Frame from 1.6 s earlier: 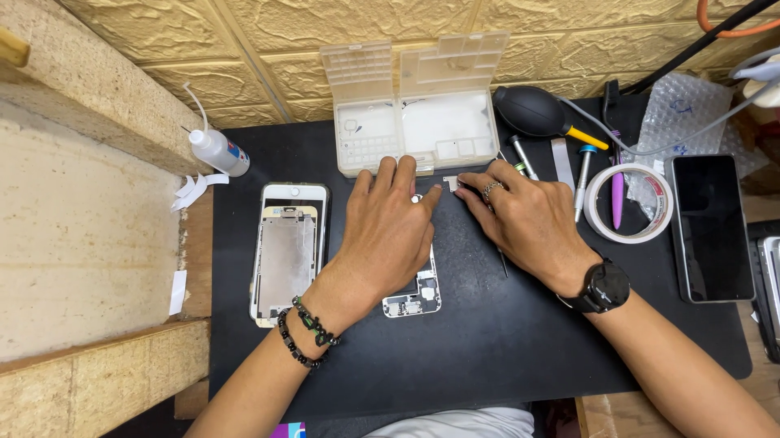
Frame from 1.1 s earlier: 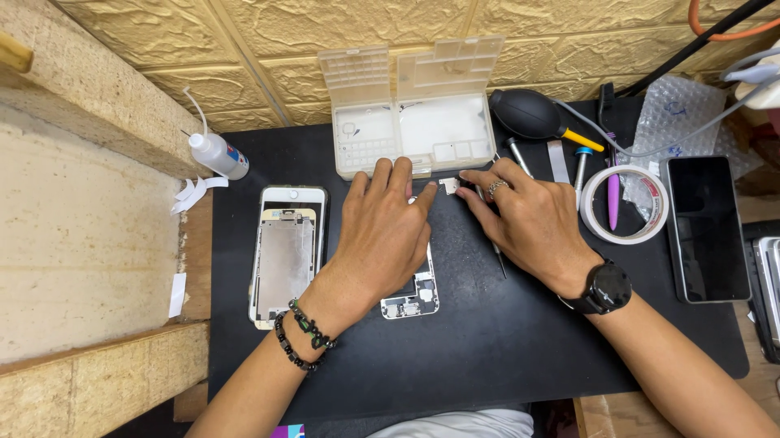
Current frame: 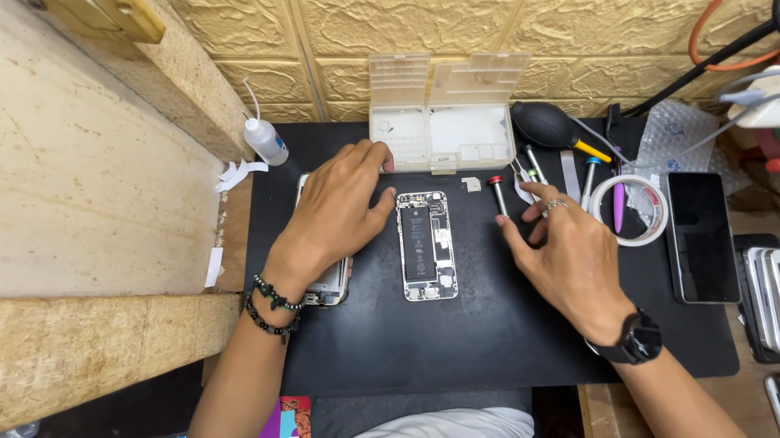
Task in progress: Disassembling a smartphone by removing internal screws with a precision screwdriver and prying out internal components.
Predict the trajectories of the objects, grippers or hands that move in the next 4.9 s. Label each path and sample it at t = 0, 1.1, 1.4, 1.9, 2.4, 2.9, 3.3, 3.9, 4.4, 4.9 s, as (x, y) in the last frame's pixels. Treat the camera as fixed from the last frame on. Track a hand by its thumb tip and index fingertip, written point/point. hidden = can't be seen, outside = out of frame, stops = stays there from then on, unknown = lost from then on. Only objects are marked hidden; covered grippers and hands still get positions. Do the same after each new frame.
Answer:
opened phone body with battery: (427, 246) (427, 246) (427, 246) (430, 245) (427, 253) (429, 263) (432, 246) (426, 242) stops
red-capped precision screwdriver: (506, 220) (540, 197) (551, 197) (543, 210) (546, 207) (550, 198) (541, 185) (514, 187) (516, 181) (488, 198)
left hand: (385, 191)/(389, 172) (403, 204)/(401, 197) (431, 242)/(408, 190) (427, 316)/(419, 194) (463, 306)/(405, 190) (436, 297)/(402, 233) (440, 276)/(414, 232) (411, 209)/(402, 220) (404, 226)/(409, 217) (413, 243)/(412, 224)
right hand: (507, 223)/(522, 190) (545, 190)/(575, 145) (554, 198)/(590, 171) (537, 218)/(575, 198) (540, 218)/(585, 190) (547, 210)/(596, 177) (534, 203)/(583, 170) (513, 201)/(544, 176) (512, 196)/(563, 161) (481, 214)/(525, 181)

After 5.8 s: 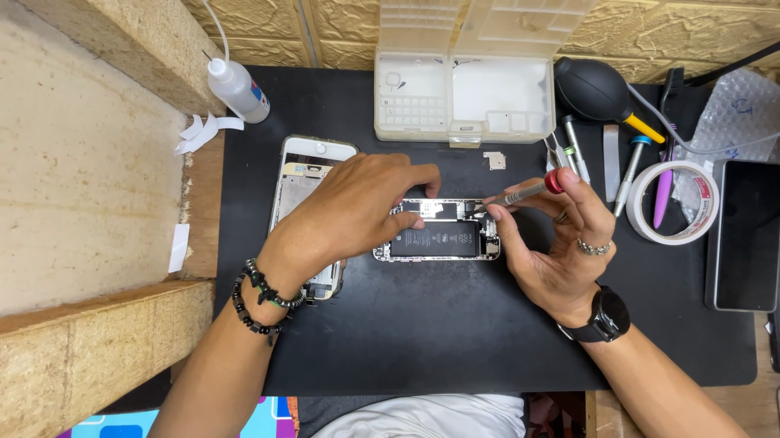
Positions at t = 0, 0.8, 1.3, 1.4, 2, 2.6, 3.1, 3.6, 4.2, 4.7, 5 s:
red-capped precision screwdriver: (517, 197) (506, 208) (510, 202) (508, 206) (509, 200) (505, 208) (506, 204) (508, 204) (514, 196) (534, 183) (548, 167)
left hand: (419, 223)/(424, 200) (420, 225)/(425, 199) (415, 224)/(432, 176) (416, 225)/(433, 176) (417, 200)/(433, 177) (415, 185)/(434, 175) (416, 186)/(435, 175) (417, 189)/(434, 176) (417, 189)/(434, 177) (411, 190)/(433, 179) (405, 187)/(428, 200)
right hand: (494, 207)/(565, 178) (482, 212)/(542, 201) (499, 212)/(549, 178) (485, 219)/(551, 184) (493, 212)/(552, 174) (483, 219)/(545, 187) (491, 215)/(545, 185) (491, 216)/(549, 180) (492, 206)/(563, 165) (507, 195)/(598, 150) (520, 179)/(615, 135)

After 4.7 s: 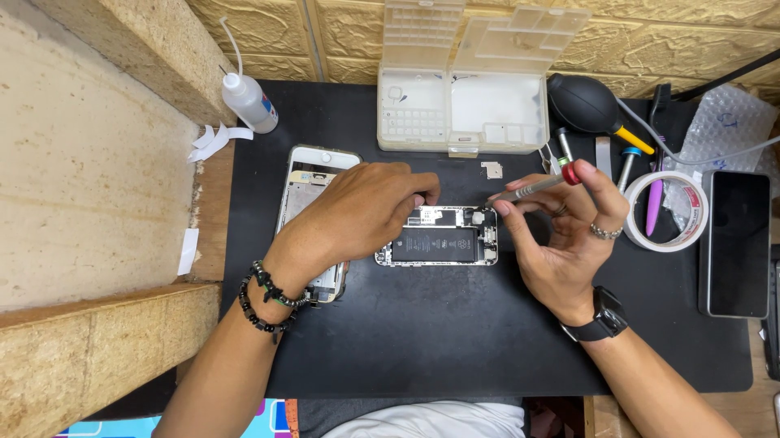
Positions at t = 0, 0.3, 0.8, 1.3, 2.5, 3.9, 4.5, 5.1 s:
red-capped precision screwdriver: (528, 190) (541, 174) (514, 148) (500, 150) (534, 170) (490, 198) stops
left hand: (412, 196)/(432, 186) (406, 193)/(427, 206) (410, 184)/(438, 164) (407, 195)/(435, 172) (410, 194)/(436, 170) (440, 227)/(436, 205) (440, 263)/(436, 188) (442, 266)/(441, 199)
right hand: (503, 201)/(586, 158) (515, 186)/(603, 144) (503, 153)/(582, 121) (484, 156)/(557, 123) (510, 178)/(593, 141) (470, 204)/(517, 189) (478, 204)/(517, 176) (473, 208)/(531, 173)

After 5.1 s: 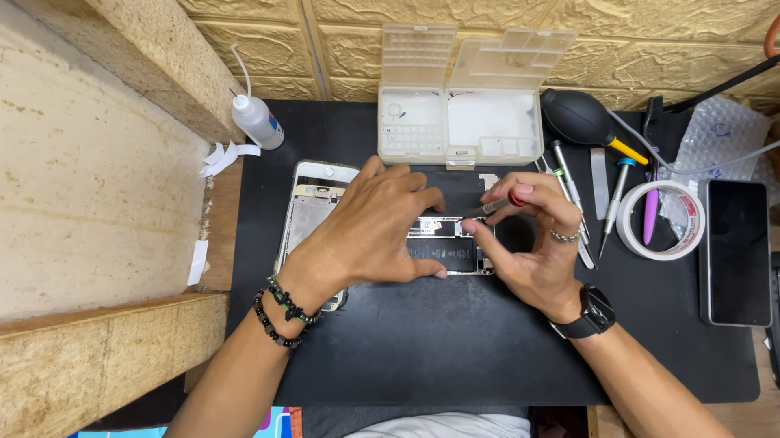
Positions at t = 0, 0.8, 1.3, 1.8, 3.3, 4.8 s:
red-capped precision screwdriver: (490, 208) (499, 194) (503, 167) (496, 167) (524, 158) (538, 158)
left hand: (440, 273)/(439, 208) (440, 249)/(442, 208) (415, 211)/(427, 181) (416, 221)/(437, 193) (419, 221)/(430, 195) (459, 234)/(434, 236)
right hand: (469, 217)/(522, 183) (488, 202)/(541, 158) (490, 176)/(558, 142) (483, 173)/(548, 139) (511, 162)/(585, 138) (521, 163)/(599, 138)

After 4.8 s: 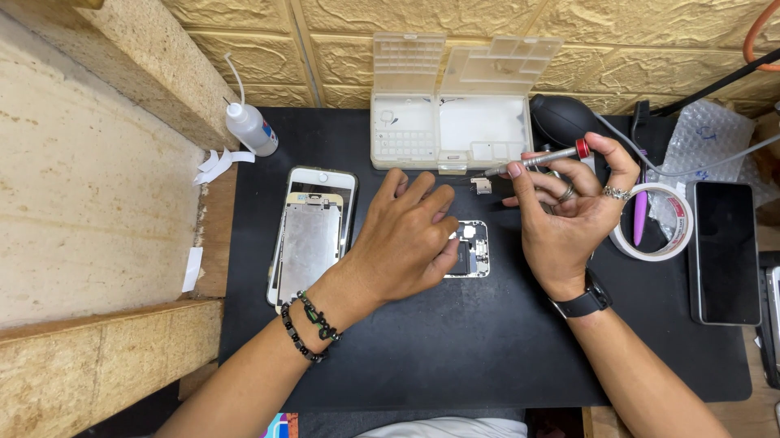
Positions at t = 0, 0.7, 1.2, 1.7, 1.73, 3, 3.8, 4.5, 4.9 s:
red-capped precision screwdriver: (531, 162) (531, 183) (511, 191) (506, 193) (507, 193) (530, 176) stops
left hand: (455, 237)/(430, 239) (452, 241)/(444, 217) (453, 245)/(447, 224) (456, 243)/(456, 222) (456, 243)/(455, 222) (436, 181)/(433, 181) (430, 175)/(423, 185) (429, 180)/(426, 191) (418, 170)/(410, 201)
right hand: (515, 167)/(590, 142) (519, 185)/(587, 148) (498, 194)/(551, 155) (495, 193)/(547, 155) (493, 194)/(545, 155) (524, 172)/(587, 143) stops

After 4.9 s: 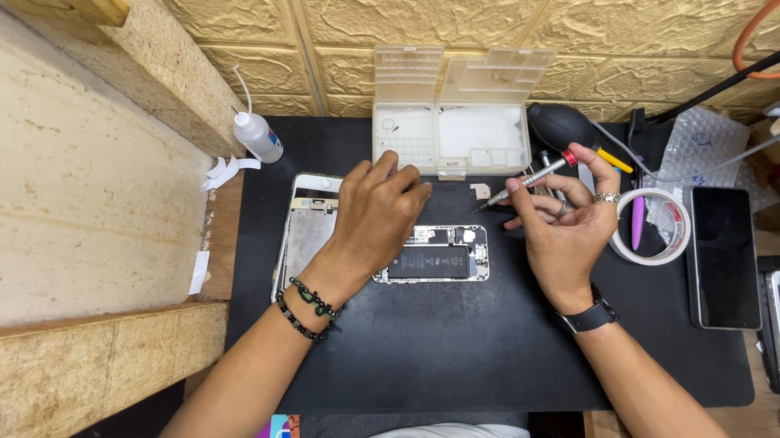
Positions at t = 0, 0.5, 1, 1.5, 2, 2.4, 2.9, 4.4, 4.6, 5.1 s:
red-capped precision screwdriver: (523, 184) (524, 184) (525, 184) (525, 184) (524, 185) (522, 185) (522, 185) (515, 243) (507, 241) (495, 245)
left hand: (415, 179)/(407, 208) (413, 189)/(415, 200) (407, 195)/(409, 206) (434, 208)/(417, 206) (433, 207)/(414, 211) (416, 211)/(412, 218) (410, 209)/(410, 211) (437, 280)/(431, 226) (428, 297)/(425, 226) (418, 302)/(424, 226)
right hand: (514, 182)/(573, 150) (514, 184)/(574, 151) (515, 183)/(575, 151) (514, 184)/(575, 151) (514, 184)/(574, 150) (514, 184)/(574, 150) (514, 184)/(574, 150) (505, 240)/(488, 199) (502, 239)/(479, 190) (470, 239)/(470, 225)

